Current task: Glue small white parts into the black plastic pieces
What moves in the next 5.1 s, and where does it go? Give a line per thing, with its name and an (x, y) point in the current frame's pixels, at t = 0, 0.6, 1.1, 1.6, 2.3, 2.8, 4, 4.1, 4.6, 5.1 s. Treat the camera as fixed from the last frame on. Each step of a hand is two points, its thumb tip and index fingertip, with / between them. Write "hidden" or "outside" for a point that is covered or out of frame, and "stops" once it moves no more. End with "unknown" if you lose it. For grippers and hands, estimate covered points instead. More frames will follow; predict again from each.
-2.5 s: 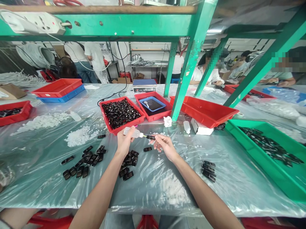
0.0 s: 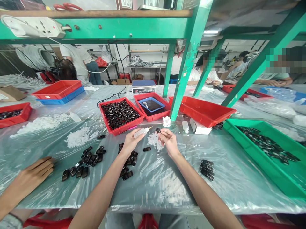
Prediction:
translucent glue bottle: (140, 133) (140, 138) stops
black plastic piece: (158, 130) (158, 130) (159, 130) (159, 130) (150, 137) (151, 137) (150, 137) (152, 137) (170, 150) (206, 164)
left hand: (146, 134)/(144, 129) (144, 136)/(141, 132) (142, 133)/(141, 132) (159, 159)/(158, 159) (149, 135)/(148, 136) (150, 136)/(148, 137) (148, 137)/(151, 134) (149, 138)/(150, 133) (152, 143)/(153, 137) (147, 138)/(148, 132)
right hand: (157, 133)/(160, 132) (158, 133)/(161, 132) (159, 133)/(161, 132) (159, 132)/(161, 132) (151, 140)/(153, 138) (151, 139)/(153, 138) (150, 140)/(151, 137) (150, 140)/(151, 137) (171, 152)/(170, 148) (206, 163)/(203, 158)

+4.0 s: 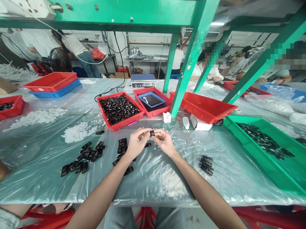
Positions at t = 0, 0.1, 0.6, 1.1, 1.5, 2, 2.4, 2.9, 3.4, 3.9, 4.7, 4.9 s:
translucent glue bottle: (144, 134) (144, 134) (144, 134) (144, 134) (144, 134) (144, 134) (144, 134) (145, 133) (142, 126) (142, 129) (139, 129) (139, 129)
black plastic piece: (152, 133) (154, 133) (172, 146) (207, 160) hidden hidden hidden hidden hidden hidden hidden hidden
black plastic piece: (148, 144) (148, 144) (148, 144) (148, 144) (147, 145) (160, 134) (164, 130) (164, 127) (161, 128) (157, 131) stops
left hand: (150, 133)/(153, 130) (150, 133)/(152, 129) (154, 139)/(155, 132) (149, 134)/(150, 128) (136, 125)/(136, 122) (138, 125)/(141, 127) (157, 148)/(159, 151) (147, 135)/(143, 124) (144, 128)/(143, 122) (139, 125)/(143, 129) (142, 125)/(141, 130) (142, 125)/(139, 131)
right hand: (151, 136)/(153, 133) (152, 136)/(153, 133) (173, 148)/(172, 145) (208, 159)/(205, 154) (153, 150)/(150, 148) (159, 134)/(156, 132) (164, 130)/(163, 129) (165, 128)/(163, 127) (160, 131)/(160, 129) (158, 132)/(156, 130) stops

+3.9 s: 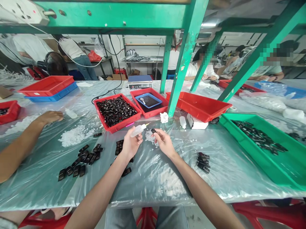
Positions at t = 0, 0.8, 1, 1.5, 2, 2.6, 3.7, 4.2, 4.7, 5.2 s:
left hand: (135, 126)/(139, 130) (138, 126)/(137, 131) (138, 126)/(135, 132) (138, 127)/(139, 131) (139, 128)/(139, 131) (139, 128)/(139, 131) (137, 127)/(138, 130) (137, 127)/(138, 130) (137, 128)/(138, 129) (143, 133)/(138, 128)
right hand: (154, 133)/(152, 130) (155, 132)/(152, 130) (155, 132)/(152, 130) (154, 134)/(150, 133) (154, 134)/(150, 134) (154, 134)/(150, 133) (154, 135)/(152, 131) (154, 135)/(152, 131) (155, 134)/(153, 131) (157, 132)/(160, 131)

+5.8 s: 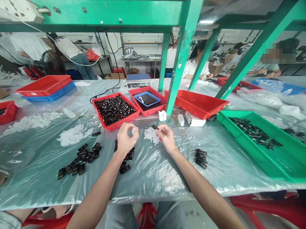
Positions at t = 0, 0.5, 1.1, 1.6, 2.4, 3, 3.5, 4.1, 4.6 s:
black plastic piece: (155, 127) (153, 128) (148, 133) (151, 134) (201, 152) (202, 153) hidden hidden hidden
left hand: (137, 129)/(136, 128) (151, 143)/(151, 148) (147, 131)/(146, 134) (149, 132)/(147, 135) (150, 136)/(149, 139) (150, 137)/(149, 139) (130, 124)/(134, 129) (114, 118)/(121, 125) (120, 119)/(125, 125)
right hand: (155, 129)/(158, 129) (154, 130)/(157, 129) (149, 135)/(152, 133) (150, 135)/(153, 134) (200, 154)/(200, 152) (201, 155)/(197, 150) (166, 158)/(162, 153) (129, 160)/(129, 149) (137, 155)/(136, 153)

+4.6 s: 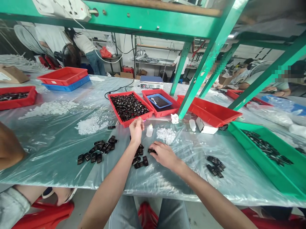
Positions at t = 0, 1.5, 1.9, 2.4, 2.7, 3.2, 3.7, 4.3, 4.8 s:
black plastic pieces: (152, 151) (165, 130) (166, 131) (166, 130) (165, 130) (173, 125) (168, 130) (165, 133) (168, 127)
left hand: (141, 116)/(144, 123) (164, 133)/(164, 130) (166, 132)/(165, 132) (164, 130)/(162, 131) (160, 130)/(160, 128) (172, 142)/(170, 141) (167, 136)/(163, 132) (164, 136)/(163, 131) (153, 135)/(152, 124)
right hand: (151, 153)/(150, 151) (166, 132)/(163, 129) (167, 133)/(164, 131) (168, 131)/(164, 129) (167, 133)/(164, 129) (174, 126)/(172, 125) (169, 131)/(166, 128) (165, 135)/(162, 130) (169, 129)/(167, 126)

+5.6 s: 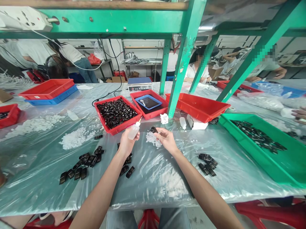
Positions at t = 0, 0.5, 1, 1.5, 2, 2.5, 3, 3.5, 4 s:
black plastic pieces: (153, 130) (153, 131) (152, 132) (151, 134) stops
left hand: (133, 126)/(138, 128) (134, 126)/(133, 130) (136, 126)/(135, 131) (136, 126)/(134, 131) (136, 127)/(135, 132) (136, 127)/(136, 131) (137, 128)/(136, 130) stops
right hand: (154, 133)/(153, 129) (153, 134)/(152, 130) (152, 135)/(152, 131) (151, 137)/(150, 132) stops

